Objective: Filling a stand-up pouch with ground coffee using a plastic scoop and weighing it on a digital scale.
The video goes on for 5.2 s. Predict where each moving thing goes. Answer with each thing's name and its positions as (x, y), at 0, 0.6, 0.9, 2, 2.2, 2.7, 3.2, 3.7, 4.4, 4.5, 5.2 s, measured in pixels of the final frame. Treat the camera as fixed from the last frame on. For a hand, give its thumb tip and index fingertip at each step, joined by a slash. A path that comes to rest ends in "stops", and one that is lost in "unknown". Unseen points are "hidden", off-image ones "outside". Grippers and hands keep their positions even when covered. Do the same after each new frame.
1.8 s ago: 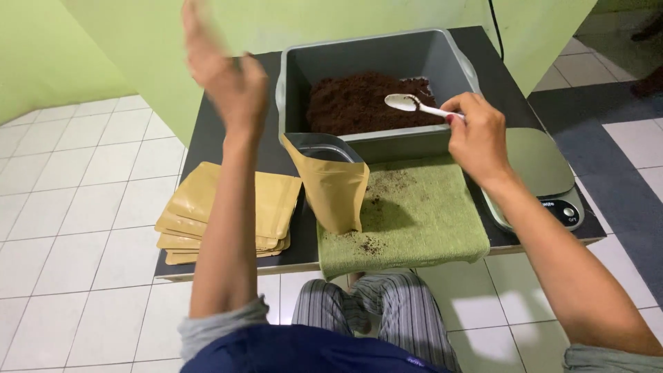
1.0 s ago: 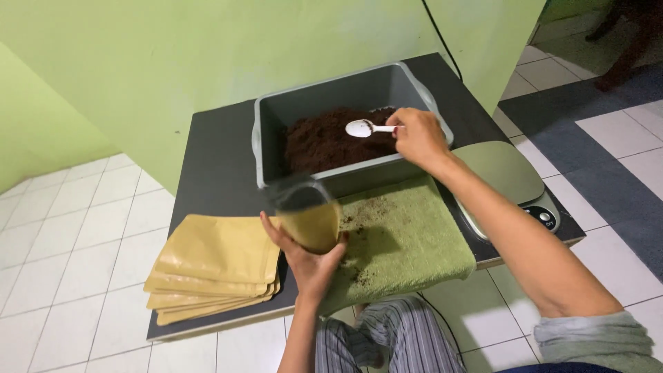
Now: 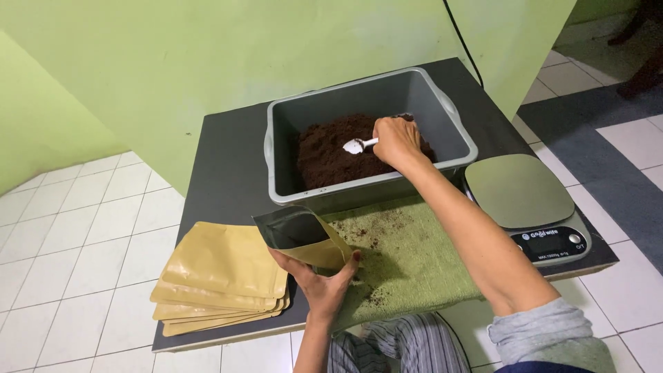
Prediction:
white plastic scoop: (366, 144) (360, 163) (355, 152) (377, 120) (368, 144) (351, 167) (336, 193) (340, 184) (399, 161) (396, 162) (391, 132)
open kraft stand-up pouch: (308, 242) (312, 238) (313, 236) (327, 215) (328, 215) (330, 217) (331, 219) (332, 220) (328, 219) stops
left hand: (357, 254)/(270, 243) (360, 253)/(272, 236) (360, 254)/(274, 232) (364, 248)/(282, 219) stops
right hand: (388, 145)/(377, 142) (380, 151)/(365, 162) (379, 146)/(362, 153) (399, 116)/(393, 114) (388, 138)/(383, 135) (374, 161)/(371, 161) (364, 186)/(357, 193) (378, 166)/(367, 176) (419, 149)/(416, 152) (418, 147)/(413, 150) (410, 126)/(407, 134)

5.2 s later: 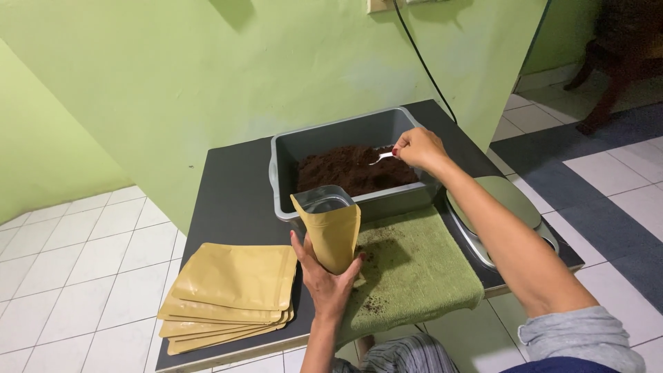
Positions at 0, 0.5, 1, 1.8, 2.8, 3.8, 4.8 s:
white plastic scoop: (382, 156) (386, 145) (394, 139) (353, 176) (343, 196) (345, 165) (339, 191)
open kraft stand-up pouch: (330, 228) (330, 227) (334, 229) (333, 228) (335, 229) (359, 289) (354, 284)
left hand: (360, 257)/(291, 234) (363, 257)/(290, 232) (368, 232)/(275, 210) (362, 223)/(275, 203) (365, 234)/(283, 214) (308, 290)/(337, 257) (313, 289)/(329, 258)
right hand: (398, 151)/(396, 158) (400, 138)/(403, 142) (411, 134)/(410, 134) (369, 169)/(371, 170) (365, 187)/(362, 194) (364, 170)/(354, 165) (352, 185)/(342, 191)

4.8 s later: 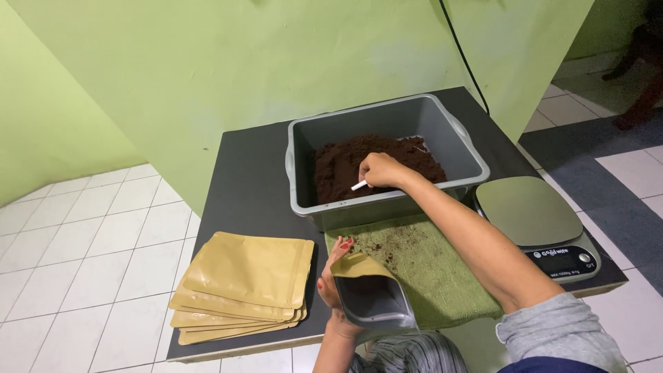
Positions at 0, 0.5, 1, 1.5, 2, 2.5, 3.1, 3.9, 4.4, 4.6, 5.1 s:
white plastic scoop: (358, 185) (362, 167) (395, 137) (402, 132) (399, 159) (382, 178) (387, 155) (405, 176) (407, 145) (408, 135) (392, 158)
open kraft stand-up pouch: (371, 288) (367, 249) (364, 230) (366, 220) (367, 220) (367, 220) (367, 219) (355, 225) (358, 223) (360, 221) (364, 221)
left hand: (328, 292)/(345, 258) (400, 275)/(320, 244) (389, 273)/(328, 229) (389, 261)/(329, 230) (389, 260)/(321, 228) (391, 261)/(322, 229) (387, 263)/(320, 230) (389, 259)/(313, 236) (391, 259)/(315, 233) (391, 258)/(316, 233) (395, 259)/(319, 230)
right hand: (372, 181)/(361, 186) (383, 170)/(366, 169) (412, 135)/(404, 139) (422, 132)/(414, 133) (418, 156)/(413, 156) (414, 164)/(402, 176) (418, 149)/(413, 153) (426, 163)/(422, 168) (430, 143)/(420, 146) (431, 134)/(426, 139) (419, 153)/(413, 154)

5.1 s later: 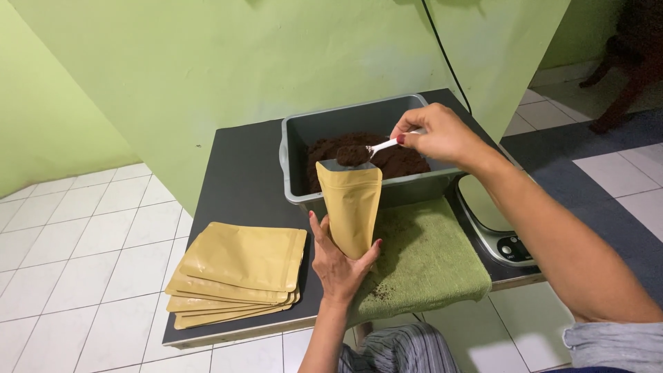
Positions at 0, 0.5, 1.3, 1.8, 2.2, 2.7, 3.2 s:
white plastic scoop: (377, 147) (367, 170) (397, 176) (423, 175) stops
open kraft stand-up pouch: (351, 206) (354, 208) (352, 233) (346, 233) (394, 223) (529, 155) (530, 155)
left hand: (380, 242)/(310, 214) (383, 245)/(312, 215) (335, 254)/(321, 214) (319, 234)/(322, 231) (325, 240)/(328, 229) (374, 242)/(369, 235) (376, 241)/(372, 234)
right hand: (401, 142)/(396, 142) (395, 158)/(385, 169) (406, 169)/(406, 174) (375, 263)/(379, 246) (438, 213)/(431, 222) (556, 159)/(555, 159) (556, 155)/(557, 159)

